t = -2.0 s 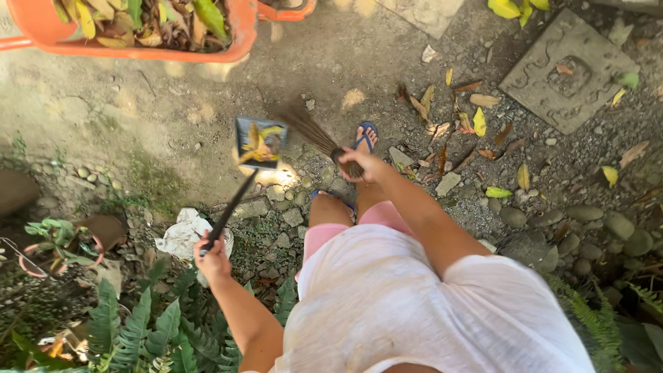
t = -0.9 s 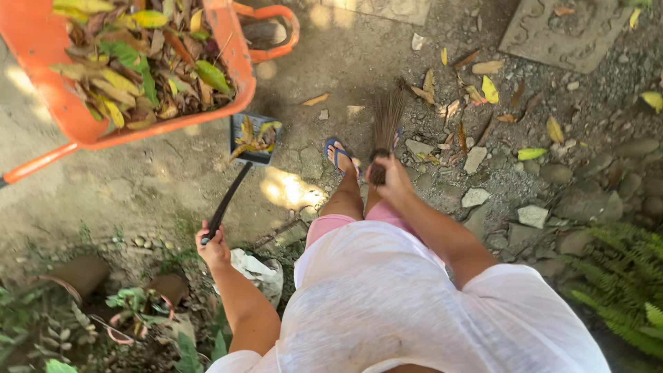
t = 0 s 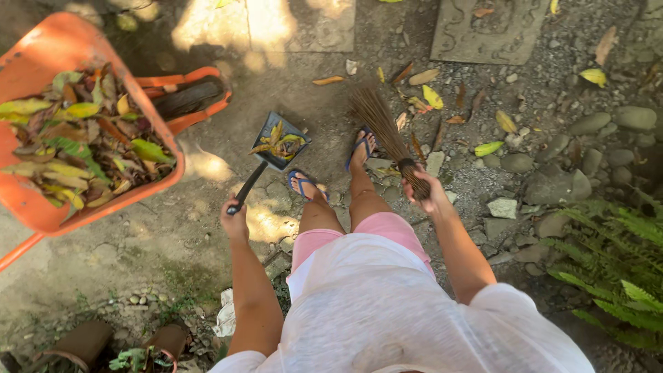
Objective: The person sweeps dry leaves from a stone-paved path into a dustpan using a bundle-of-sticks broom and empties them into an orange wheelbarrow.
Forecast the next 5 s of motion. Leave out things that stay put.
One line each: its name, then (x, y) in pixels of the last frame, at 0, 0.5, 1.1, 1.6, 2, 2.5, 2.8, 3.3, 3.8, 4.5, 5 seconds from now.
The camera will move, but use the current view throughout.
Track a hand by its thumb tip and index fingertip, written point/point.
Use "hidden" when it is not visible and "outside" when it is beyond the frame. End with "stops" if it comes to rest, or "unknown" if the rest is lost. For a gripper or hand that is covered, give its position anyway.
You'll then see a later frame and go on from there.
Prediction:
bundle-of-sticks broom: (390, 138) (444, 104) (408, 78) (377, 78) (364, 137) (446, 127) (415, 171) (404, 185) (408, 195) (407, 195) (384, 180)
long-handled dark dustpan: (279, 145) (328, 107) (327, 116) (320, 120) (320, 120) (336, 125) (334, 136) stops
small pile of dry leaves: (279, 142) (329, 105) (327, 114) (320, 118) (318, 123) (339, 124) (338, 132) stops
broad yellow leaf: (433, 97) (433, 97) (433, 97) (433, 97) (433, 97) (423, 99) (356, 117) (346, 123) stops
left hand: (246, 201)/(237, 197) (321, 149)/(318, 140) (325, 151)/(317, 145) (319, 158)/(312, 154) (319, 156)/(312, 151) (325, 165)/(326, 159) (324, 173)/(321, 161) (316, 175)/(319, 165) (319, 171)/(321, 160) stops
right hand: (416, 173)/(415, 161) (431, 139)/(447, 121) (407, 140)/(418, 108) (399, 141)/(398, 104) (405, 183)/(396, 155) (432, 165)/(447, 145) (426, 223)/(436, 201) (396, 220)/(411, 208) (397, 210)/(393, 209) (402, 232)/(399, 224) (367, 202)/(376, 196)

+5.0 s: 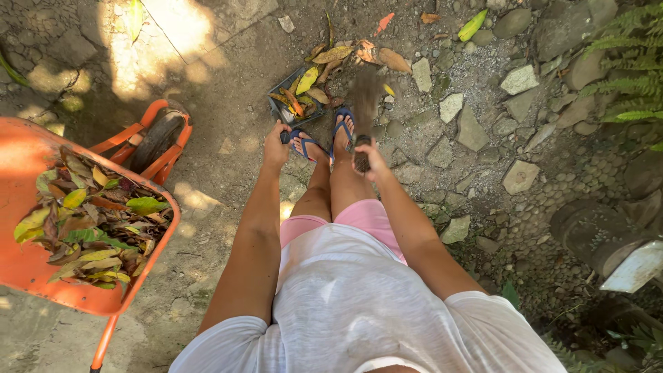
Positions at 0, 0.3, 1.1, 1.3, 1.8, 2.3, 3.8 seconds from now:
bundle-of-sticks broom: (365, 116) (393, 120) (411, 43) (387, 42) (380, 57) (342, 71) (366, 117)
long-handled dark dustpan: (296, 100) (295, 97) (295, 90) (293, 90) (289, 93) (283, 103) (275, 126)
small pile of dry leaves: (297, 96) (297, 93) (297, 86) (295, 87) (290, 88) (285, 98) (276, 121)
broad yellow leaf: (307, 80) (307, 76) (304, 75) (302, 74) (290, 82) (286, 87) (269, 124)
left hand: (292, 144)/(288, 131) (290, 142)/(283, 131) (296, 138)/(288, 127) (296, 136)/(289, 126) (294, 134)/(286, 125) (292, 144)/(282, 137) (278, 169)/(271, 161)
right hand: (358, 146)/(366, 136) (400, 165)/(409, 148) (417, 100)/(430, 67) (387, 92)/(401, 61) (420, 115)/(421, 82) (358, 121)/(359, 87) (375, 159)/(386, 135)

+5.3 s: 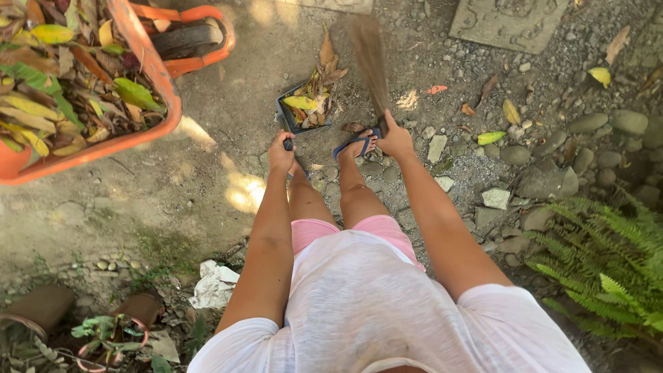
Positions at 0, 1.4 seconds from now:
bundle-of-sticks broom: (375, 81) (324, 131)
left hand: (295, 147)/(291, 135) (310, 143)/(302, 135)
right hand: (379, 142)/(387, 107) (327, 175)/(333, 161)

